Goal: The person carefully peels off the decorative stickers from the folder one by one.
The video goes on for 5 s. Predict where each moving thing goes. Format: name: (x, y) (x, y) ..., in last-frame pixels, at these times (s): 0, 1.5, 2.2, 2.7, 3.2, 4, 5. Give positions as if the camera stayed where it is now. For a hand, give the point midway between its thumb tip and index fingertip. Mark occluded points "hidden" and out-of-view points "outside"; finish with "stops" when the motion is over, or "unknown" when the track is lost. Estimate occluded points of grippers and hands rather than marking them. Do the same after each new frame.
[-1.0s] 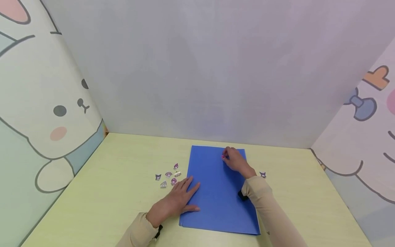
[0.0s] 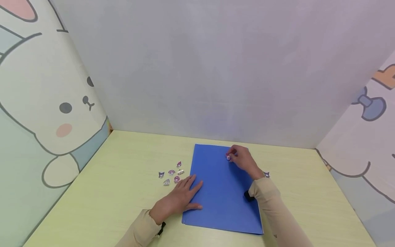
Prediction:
pink character sticker: (228, 158) (248, 162) (258, 165) (264, 167) stops
right hand: (230, 156) (250, 162) (261, 165) (268, 167) (268, 169) (267, 169) (255, 180)

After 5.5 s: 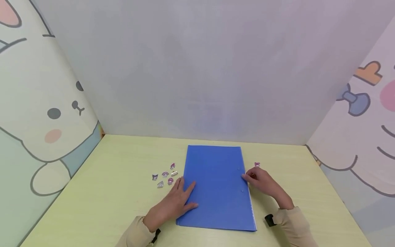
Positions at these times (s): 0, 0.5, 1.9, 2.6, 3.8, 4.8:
blue folder: (215, 187) (216, 186) (224, 181) (219, 180) (215, 179) (215, 185)
left hand: (196, 197) (197, 197) (212, 194) (214, 189) (210, 184) (194, 175)
right hand: (247, 182) (245, 180) (245, 157) (237, 160) (217, 174) (206, 186)

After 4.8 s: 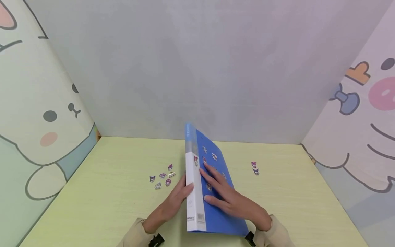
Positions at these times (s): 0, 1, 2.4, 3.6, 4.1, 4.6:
left hand: (192, 175) (188, 178) (202, 208) unknown
right hand: (204, 186) (202, 195) (211, 195) (232, 181) stops

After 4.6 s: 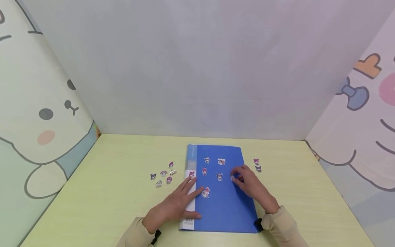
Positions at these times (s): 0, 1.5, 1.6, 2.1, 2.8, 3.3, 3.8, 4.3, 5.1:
small pale lilac sticker: (233, 178) (233, 178) (233, 177) (234, 177) (248, 178) (255, 179) (257, 179) (258, 179) hidden
right hand: (233, 180) (234, 177) (234, 178) (236, 179) (250, 177) (257, 179) (260, 180) (258, 178) (240, 177)

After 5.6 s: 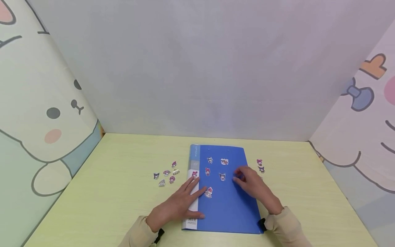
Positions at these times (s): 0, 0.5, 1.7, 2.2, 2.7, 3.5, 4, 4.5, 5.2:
dark-eared character sticker: (222, 176) (222, 176) (222, 176) (222, 177) (222, 177) (222, 177) (231, 174) (242, 172) (258, 172)
right hand: (236, 179) (230, 181) (226, 182) (226, 181) (225, 181) (224, 178) (232, 173) (244, 172) (260, 172)

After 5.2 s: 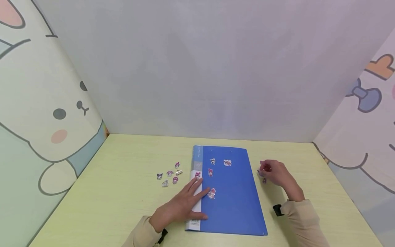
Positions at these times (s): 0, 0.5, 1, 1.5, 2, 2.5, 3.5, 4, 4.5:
dark-eared character sticker: (261, 174) (270, 176) (271, 178) (272, 178) hidden hidden (272, 179) stops
right hand: (264, 174) (272, 176) (275, 178) (275, 177) (266, 171) (252, 168) (239, 167) (235, 167) (233, 166)

